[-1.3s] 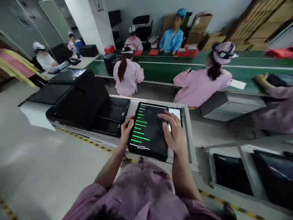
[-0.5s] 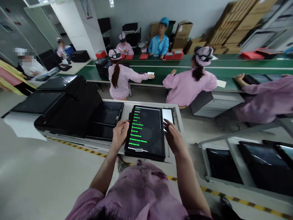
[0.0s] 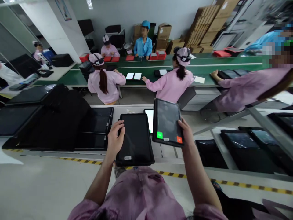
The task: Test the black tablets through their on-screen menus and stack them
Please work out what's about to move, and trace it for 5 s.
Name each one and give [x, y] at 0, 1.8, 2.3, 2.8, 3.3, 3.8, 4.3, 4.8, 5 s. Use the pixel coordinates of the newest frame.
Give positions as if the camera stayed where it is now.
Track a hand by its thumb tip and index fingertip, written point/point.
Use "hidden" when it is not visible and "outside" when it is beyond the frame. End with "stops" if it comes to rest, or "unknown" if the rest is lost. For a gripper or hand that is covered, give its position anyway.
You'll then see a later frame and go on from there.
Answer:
black tablet: [168, 122] [151, 123] stops
left hand: [124, 127]/[126, 125] [119, 126]/[122, 122] [117, 126]/[120, 122] [116, 127]/[119, 123] [116, 139]/[119, 137] stops
right hand: [176, 121]/[176, 115] [144, 125]/[146, 117] [142, 124]/[146, 115] [142, 125]/[146, 115] [141, 143]/[134, 141] [141, 163]/[133, 157] [138, 165]/[130, 161] [138, 160]/[130, 156] [138, 159]/[129, 154]

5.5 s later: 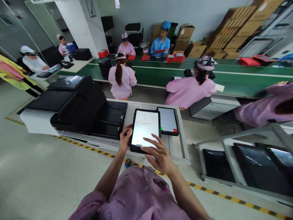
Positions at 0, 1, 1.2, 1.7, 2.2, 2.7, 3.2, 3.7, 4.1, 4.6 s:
left hand: [131, 129]/[134, 129] [131, 129]/[133, 130] [132, 129]/[133, 131] [131, 129]/[133, 132] [131, 129]/[133, 131] [131, 129]/[133, 131] [131, 129]/[134, 132] [132, 129]/[133, 132] [132, 129]/[133, 132] [134, 126]/[133, 122]
right hand: [146, 153]/[140, 149] [144, 141]/[139, 135] [158, 137]/[153, 136] [152, 141]/[147, 137] [155, 140]/[151, 132] [157, 140]/[154, 130] [162, 137]/[159, 129] [156, 131]/[153, 125] [158, 128]/[153, 123] [148, 134]/[144, 128]

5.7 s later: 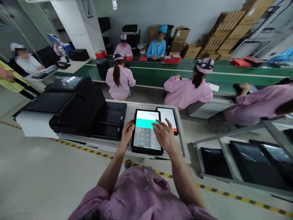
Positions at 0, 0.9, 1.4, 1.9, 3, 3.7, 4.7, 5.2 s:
black tablet: [147, 131] [148, 131] [147, 130] [148, 131] [147, 131] [148, 131] [147, 131] [160, 132]
left hand: [134, 124]/[136, 123] [134, 124]/[136, 124] [134, 124]/[136, 124] [134, 124]/[136, 125] [134, 124]/[136, 125] [134, 124]/[136, 125] [133, 125]/[135, 125] [145, 124]/[145, 127]
right hand: [155, 127]/[151, 126] [158, 122]/[153, 120] [162, 123]/[158, 118] [167, 127]/[164, 120] [158, 121]/[154, 116] [158, 126]/[154, 121] [161, 128]/[161, 119] [171, 130]/[170, 126]

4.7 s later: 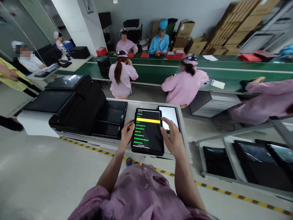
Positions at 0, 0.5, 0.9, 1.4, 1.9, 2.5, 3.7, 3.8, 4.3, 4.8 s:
black tablet: [147, 131] [161, 131] [176, 117] [169, 118] stops
black tablet: hidden [142, 135] [145, 134] [144, 134] [148, 133] [149, 133] [148, 132] [149, 132] [149, 132] [147, 133]
left hand: [133, 124]/[136, 124] [145, 124]/[145, 126] [137, 121]/[134, 118] [137, 121]/[134, 119] [137, 121]/[136, 119] [137, 120]/[138, 117] [142, 152]/[134, 134] [142, 151]/[134, 134] [142, 151]/[135, 135] [140, 152]/[132, 135]
right hand: [162, 127]/[161, 118] [172, 129]/[171, 126] [185, 117]/[185, 113] [178, 117]/[176, 114] [158, 125]/[161, 116] [160, 125]/[162, 118] [156, 138]/[161, 126] [158, 138]/[162, 127] [166, 135]/[169, 124] [161, 142]/[164, 131]

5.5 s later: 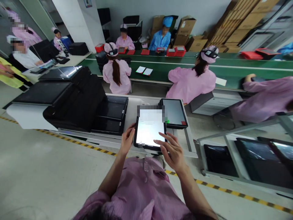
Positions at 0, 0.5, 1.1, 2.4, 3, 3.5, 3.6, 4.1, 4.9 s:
left hand: [134, 128]/[138, 128] [136, 123]/[138, 125] [136, 124]/[137, 126] [136, 124]/[137, 126] [136, 123]/[138, 125] [136, 123]/[137, 126] [136, 123]/[137, 126] [136, 123]/[137, 127] [138, 120]/[138, 117]
right hand: [162, 146]/[153, 141] [155, 144]/[149, 136] [161, 139]/[155, 132] [164, 136]/[160, 127] [166, 130]/[161, 124] [160, 129]/[156, 121] [161, 127]/[156, 122] [163, 125]/[158, 121] [161, 125]/[157, 121]

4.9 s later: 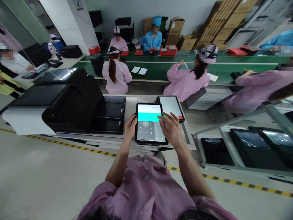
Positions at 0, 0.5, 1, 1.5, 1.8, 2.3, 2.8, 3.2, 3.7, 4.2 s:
left hand: [137, 118]/[137, 115] [136, 120]/[138, 120] stops
right hand: [160, 120]/[156, 117] [158, 120]/[155, 118] [159, 116]/[156, 111] [157, 113]/[154, 109] [160, 112]/[157, 109] [165, 113]/[161, 110] [159, 113]/[155, 111] [158, 111]/[154, 108] [166, 111]/[157, 113] [163, 113]/[154, 116]

